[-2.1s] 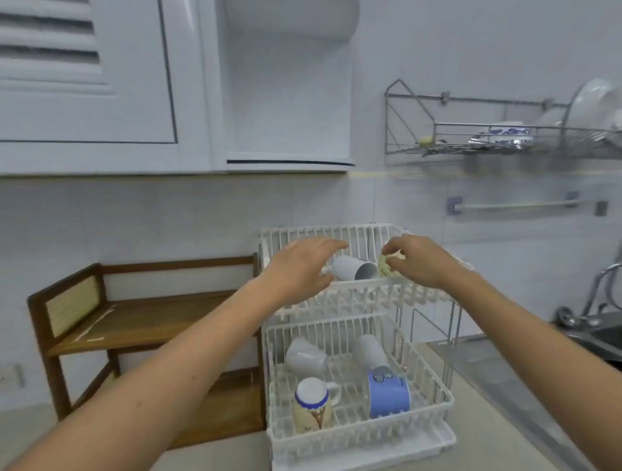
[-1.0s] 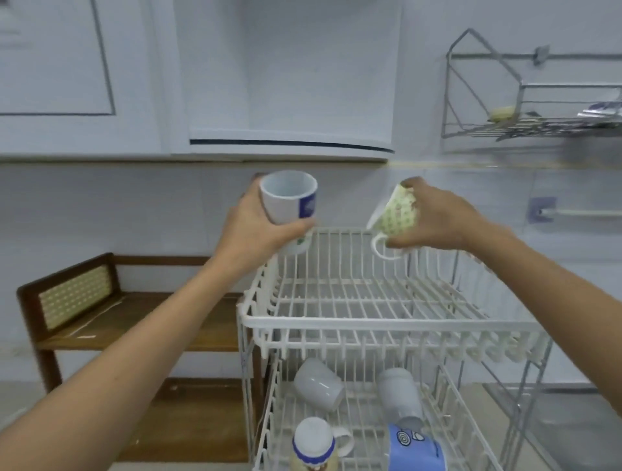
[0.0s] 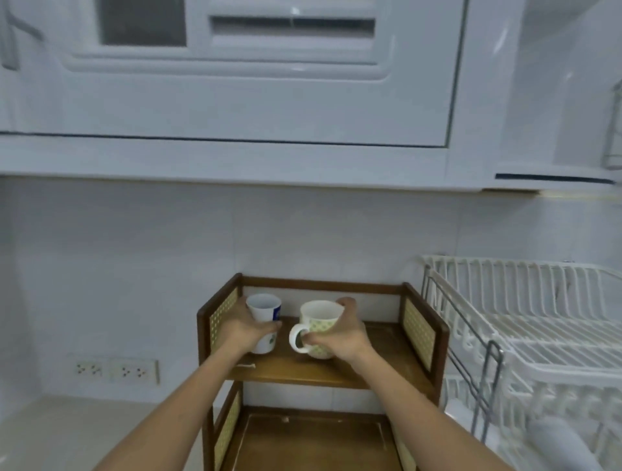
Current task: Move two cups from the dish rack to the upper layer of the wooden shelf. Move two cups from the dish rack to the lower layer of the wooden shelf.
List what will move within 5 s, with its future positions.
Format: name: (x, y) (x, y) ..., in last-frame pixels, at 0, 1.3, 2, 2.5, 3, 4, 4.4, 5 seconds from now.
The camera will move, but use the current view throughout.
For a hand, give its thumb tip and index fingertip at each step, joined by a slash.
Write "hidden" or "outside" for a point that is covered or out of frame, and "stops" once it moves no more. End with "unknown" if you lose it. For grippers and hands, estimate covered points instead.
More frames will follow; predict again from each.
small cream Eiffel Tower mug: outside outside outside outside outside outside (260, 459) (259, 433)
blue cartoon mug: outside outside outside outside outside outside outside (307, 436)
left hand: (281, 324)/(260, 305) outside outside (494, 448)/(478, 426) outside/(476, 464) outside (286, 467)/(241, 436) (279, 437)/(238, 416)
right hand: (300, 336)/(332, 302) outside outside outside outside outside outside/(343, 428) (290, 458)/(310, 426)

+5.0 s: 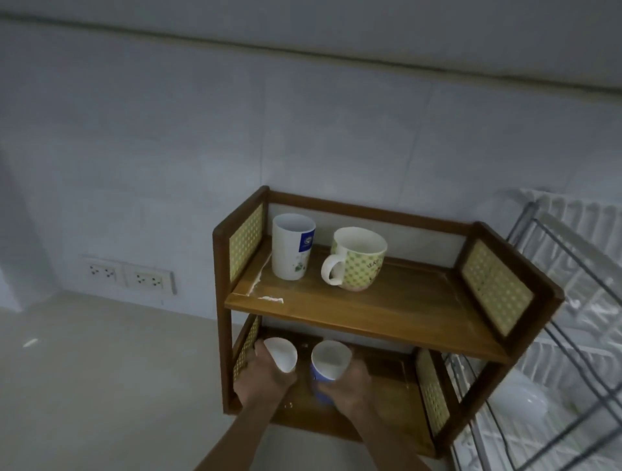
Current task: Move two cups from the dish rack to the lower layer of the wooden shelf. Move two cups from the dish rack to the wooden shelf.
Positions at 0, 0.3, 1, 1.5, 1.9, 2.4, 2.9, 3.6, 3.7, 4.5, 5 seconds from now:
small white Jotun mug: (518, 398) (518, 398) (518, 398) (518, 398) (507, 390) (528, 408) outside (371, 470) (373, 448) (391, 389) (402, 385)
large white Jotun mug: (620, 422) (620, 422) (620, 422) (618, 414) (585, 398) (576, 396) outside outside (511, 408) (455, 286) (455, 286)
left hand: (301, 366)/(258, 339) (296, 372)/(259, 336) outside (577, 439)/(527, 408) (528, 375)/(466, 385) (558, 398)/(498, 392) outside (399, 465)/(375, 425) (399, 449)/(365, 403) (416, 403)/(379, 358) (424, 408)/(388, 362)
right hand: (311, 387)/(332, 358) (309, 393)/(338, 355) outside outside (585, 423)/(609, 383) (580, 422)/(599, 392) outside outside/(533, 456) (471, 429)/(524, 357) (428, 435)/(441, 391) outside

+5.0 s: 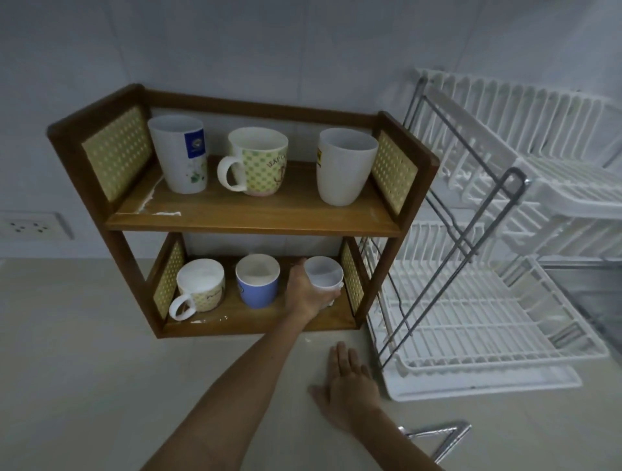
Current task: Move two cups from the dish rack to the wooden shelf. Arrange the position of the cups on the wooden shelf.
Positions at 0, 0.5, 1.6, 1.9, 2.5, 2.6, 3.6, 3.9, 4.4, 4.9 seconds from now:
small cream Eiffel Tower mug: (201, 286) (201, 286) (201, 286) (201, 286) (201, 286) (201, 286) (201, 286) (201, 286) (207, 288) (217, 281)
left hand: (342, 293)/(312, 263) (292, 273)/(294, 264) (195, 135)/(172, 117) (208, 121)/(182, 108) (207, 132)/(181, 112) (208, 131)/(177, 109) (273, 167)/(271, 119) (272, 166)/(277, 110) (211, 285)/(211, 260) (217, 293)/(212, 256)
right hand: (313, 383)/(337, 343) (309, 366)/(321, 336) (262, 178)/(246, 124) (254, 180)/(252, 132) (245, 179)/(255, 130) (247, 173)/(256, 121) (341, 163)/(335, 121) (339, 170)/(338, 125) (266, 298)/(274, 272) (261, 288)/(247, 252)

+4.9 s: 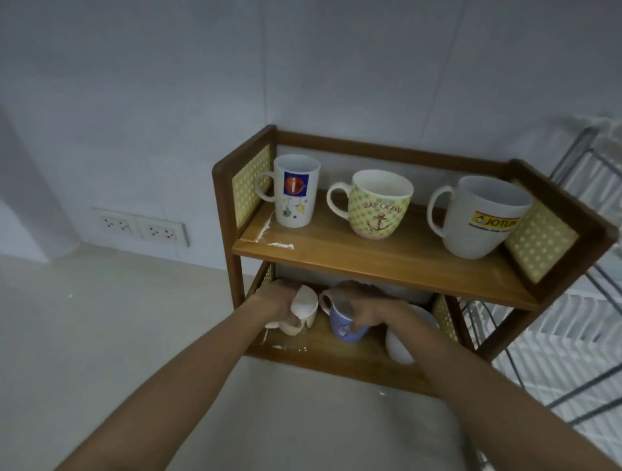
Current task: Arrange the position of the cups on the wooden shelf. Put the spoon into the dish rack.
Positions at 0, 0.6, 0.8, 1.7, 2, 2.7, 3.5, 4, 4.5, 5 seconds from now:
blue cartoon mug: (346, 318) (352, 319) stops
small white Jotun mug: (406, 340) (406, 340) (406, 340) (411, 343) (414, 333) stops
metal spoon: hidden hidden hidden hidden hidden outside outside outside outside (615, 412)
metal spoon: hidden hidden hidden hidden hidden outside outside outside outside (582, 422)
left hand: (302, 324)/(300, 283) (301, 320)/(307, 279) (305, 321)/(309, 277) (368, 328)/(357, 286) (365, 330)/(358, 286) (362, 383)/(357, 346) outside outside outside (573, 418)/(592, 427)
right hand: (346, 328)/(335, 287) (345, 329)/(345, 291) (342, 325)/(353, 287) (398, 348)/(393, 305) (390, 322)/(423, 303) (405, 376)/(415, 348) outside outside outside (583, 403)/(574, 395)

